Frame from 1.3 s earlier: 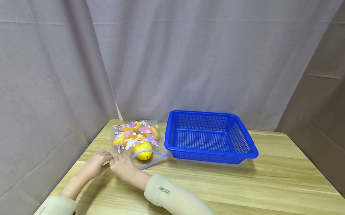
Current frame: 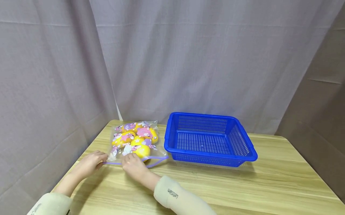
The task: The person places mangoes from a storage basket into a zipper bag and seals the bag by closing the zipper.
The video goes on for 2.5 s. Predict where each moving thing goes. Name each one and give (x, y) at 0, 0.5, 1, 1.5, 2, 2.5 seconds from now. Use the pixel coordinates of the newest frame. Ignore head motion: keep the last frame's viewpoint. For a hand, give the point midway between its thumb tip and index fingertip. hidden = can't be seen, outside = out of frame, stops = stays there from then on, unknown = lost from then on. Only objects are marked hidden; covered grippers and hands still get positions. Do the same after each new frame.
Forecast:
left hand: (109, 162) (109, 161) (107, 158) (104, 155) (100, 152) (97, 152)
right hand: (133, 161) (141, 161) (148, 160) (154, 159) (158, 161) (153, 165)

